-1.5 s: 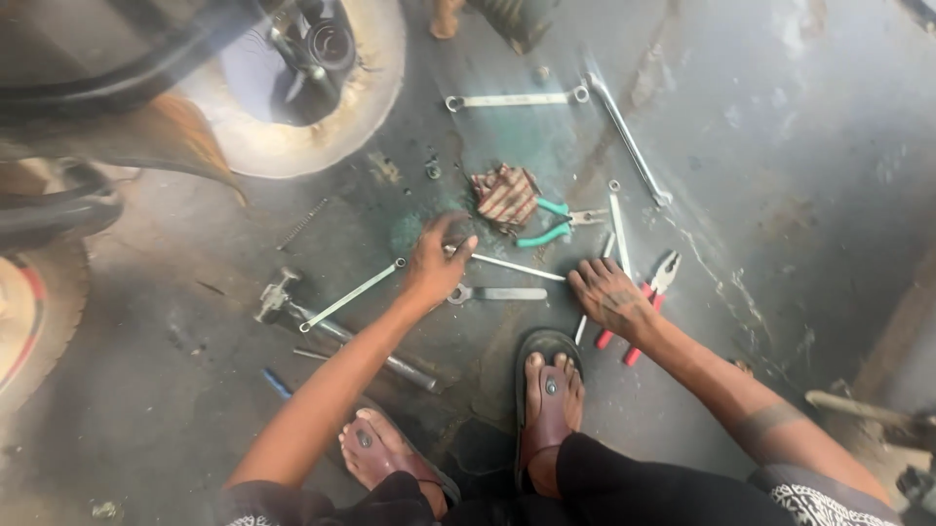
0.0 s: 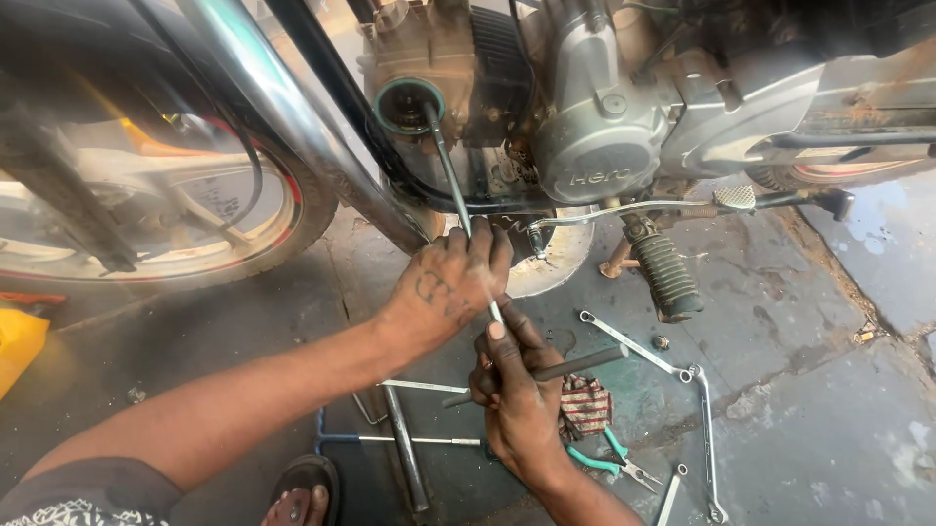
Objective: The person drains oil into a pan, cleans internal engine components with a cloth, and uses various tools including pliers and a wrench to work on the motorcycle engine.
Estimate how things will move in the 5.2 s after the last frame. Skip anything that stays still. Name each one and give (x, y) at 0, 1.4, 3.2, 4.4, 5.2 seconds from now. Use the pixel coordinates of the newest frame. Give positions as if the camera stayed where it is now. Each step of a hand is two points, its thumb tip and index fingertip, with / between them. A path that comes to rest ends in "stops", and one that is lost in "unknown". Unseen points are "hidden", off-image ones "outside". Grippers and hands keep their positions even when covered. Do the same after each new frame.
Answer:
steel T-handle socket wrench: (472, 241) (439, 277) (441, 194) (458, 256) (439, 268)
left hand: (475, 267)/(488, 229) (418, 401)/(478, 348) (522, 404)/(547, 368) (494, 319)/(511, 293) (428, 383)/(464, 297)
right hand: (495, 331)/(488, 297) (648, 349)/(579, 288) (447, 302)/(473, 279) (493, 341)/(499, 321) (491, 332)/(481, 309)

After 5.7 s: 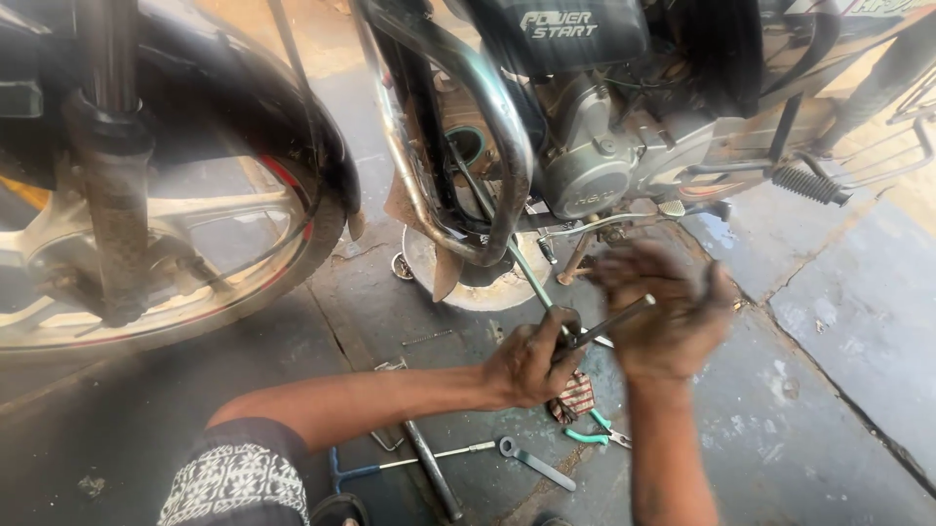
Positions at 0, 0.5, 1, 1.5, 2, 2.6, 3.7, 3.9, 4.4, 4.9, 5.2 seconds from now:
steel T-handle socket wrench: (522, 262) (534, 268) (536, 258) (553, 332) (526, 419) (538, 358) stops
green-handled pliers: (600, 434) (600, 434) (600, 434) (600, 434) (600, 434) hidden (566, 252) (558, 228) (507, 207) (491, 185) (495, 182)
left hand: (573, 349)/(570, 324) (623, 345)/(609, 319) (570, 311)/(586, 275) (520, 357)/(564, 337) (404, 434)/(413, 426) (415, 434)/(418, 415) (555, 232)/(543, 227) (546, 208)/(532, 203) (438, 228)/(438, 237) (475, 197)/(469, 219) (475, 193)/(473, 212)
right hand: (728, 280)/(658, 264) (457, 446)/(457, 425) (564, 324)/(575, 307) (595, 398)/(597, 402) (556, 502)/(551, 504) (550, 436)/(568, 421) (552, 296)/(561, 253) (544, 277)/(533, 275) (503, 233)/(504, 231) (476, 216)/(480, 214) (476, 209)/(477, 204)

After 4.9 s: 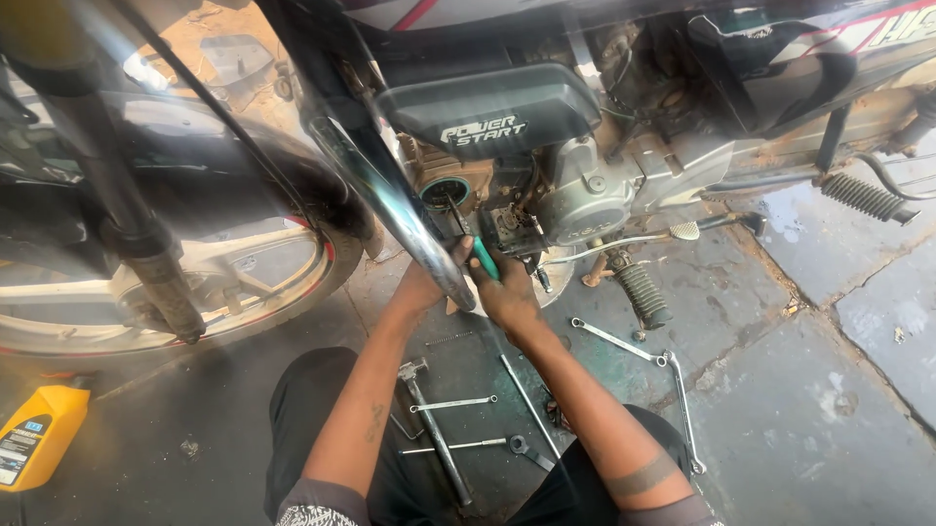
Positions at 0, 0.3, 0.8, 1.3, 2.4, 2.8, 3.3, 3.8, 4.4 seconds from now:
green-handled pliers: (475, 244) (477, 243) (476, 235) (465, 230) (458, 234) (461, 228) (466, 231) (464, 232) (499, 287)
left hand: (471, 242)/(470, 258) (470, 238)/(474, 250) (464, 230)/(474, 246) (447, 222)/(465, 244) (441, 238)/(454, 244) (447, 233)/(460, 235) (456, 219)/(470, 227) stops
right hand: (473, 260)/(483, 249) (471, 255)/(479, 242) (469, 246)/(480, 230) (451, 251)/(460, 225) (449, 238)/(452, 218) (457, 236)/(454, 217) (447, 238)/(452, 215) (450, 240)/(452, 214) (506, 311)/(508, 279)

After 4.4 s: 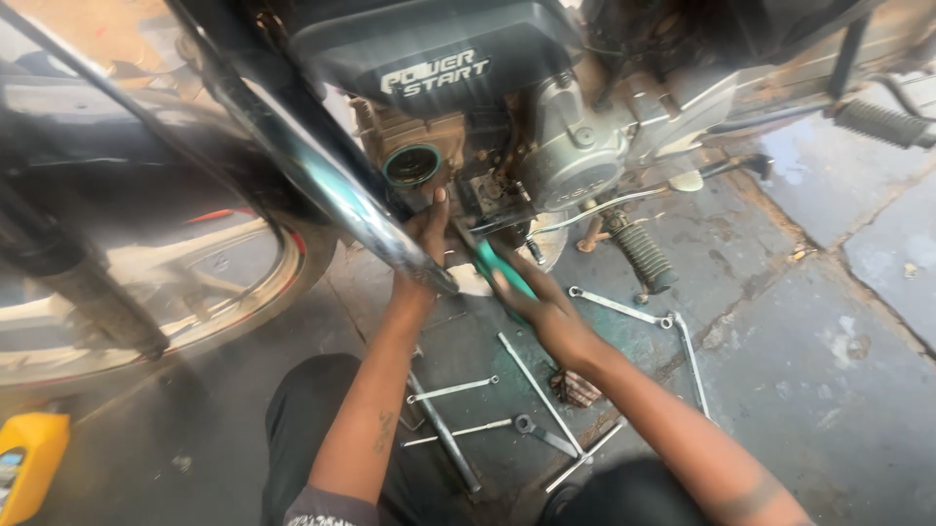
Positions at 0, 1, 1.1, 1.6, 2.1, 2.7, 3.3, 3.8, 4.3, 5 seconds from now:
green-handled pliers: (491, 263) (533, 439) stops
left hand: (440, 194)/(456, 201) (430, 219)/(431, 214) (424, 232)/(417, 213) (362, 213)/(358, 215) (379, 197)/(375, 200) (401, 184)/(382, 167) (394, 170)/(389, 165) (393, 178)/(387, 174) (397, 182)/(383, 194) (398, 187)/(396, 185)
right hand: (502, 287)/(503, 253) (464, 194)/(484, 187) (447, 177)/(470, 170) (433, 173)/(429, 155) (430, 164)/(430, 153) (431, 164)/(429, 154) (428, 165)/(432, 155) (435, 156)/(430, 149) stops

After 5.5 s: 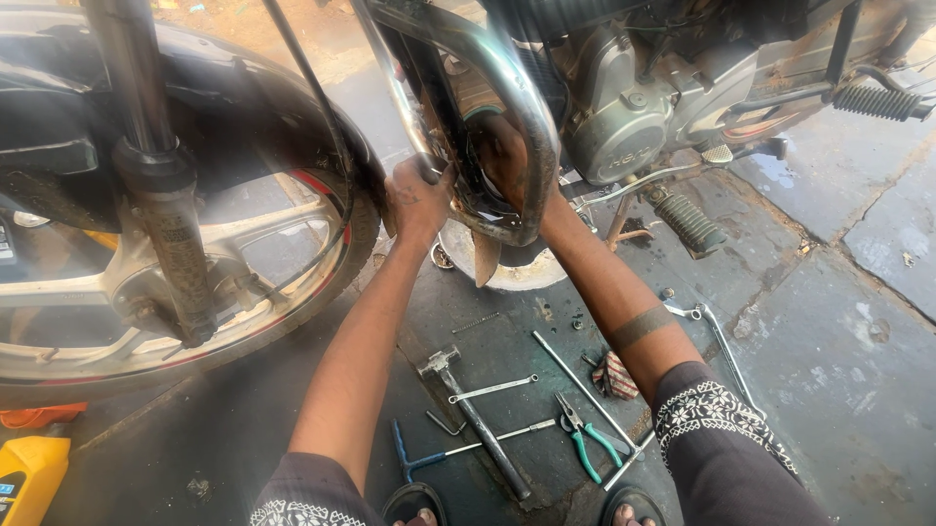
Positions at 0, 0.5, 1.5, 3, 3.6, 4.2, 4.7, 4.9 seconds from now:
left hand: (450, 169)/(445, 169) (451, 171)/(442, 175) (449, 171)/(439, 182) (448, 155)/(440, 144) stops

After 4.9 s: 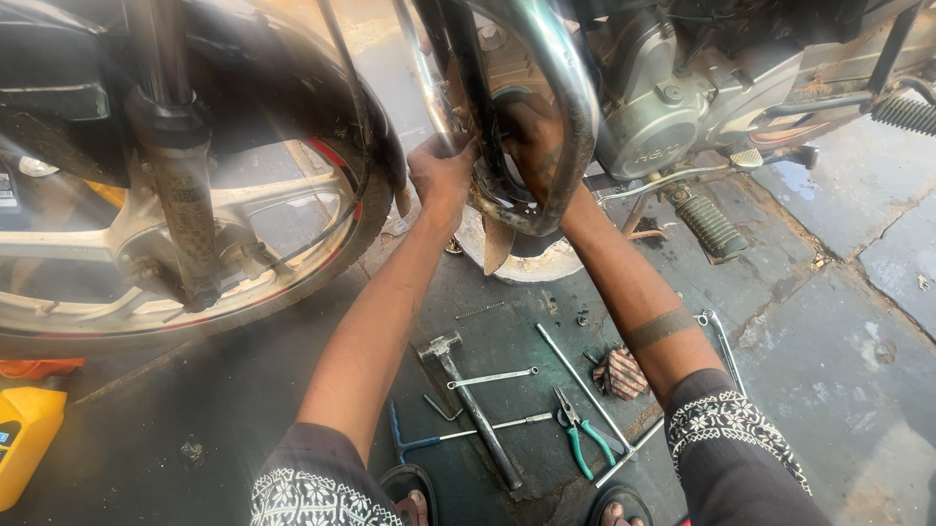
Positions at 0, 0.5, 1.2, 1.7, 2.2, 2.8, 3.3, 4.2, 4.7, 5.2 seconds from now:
steel T-handle socket wrench: (588, 392) (588, 392) (588, 392) (588, 392) (588, 392) (588, 392) (588, 392) (588, 392) (588, 359) (577, 242)
striped cloth rag: (622, 371) (622, 371) (622, 371) (622, 371) (622, 371) (622, 371) (622, 371) (645, 340) (637, 358) (637, 358)
left hand: (476, 141)/(468, 134) (477, 160)/(460, 160) (415, 170)/(387, 172) (467, 163)/(437, 150) (447, 154)/(438, 161) (461, 131)/(447, 103) (463, 134)/(452, 126) (450, 188)/(439, 186) (527, 186)/(518, 185) (533, 139)/(536, 156)
right hand: (508, 132)/(501, 105) (560, 164)/(565, 149) (586, 323)/(577, 318) (490, 129)/(491, 118) (484, 116)/(487, 100) (498, 115)/(502, 105) (507, 129)/(510, 117) (623, 399)/(622, 381) (624, 396)/(618, 392) (748, 274)/(593, 252)

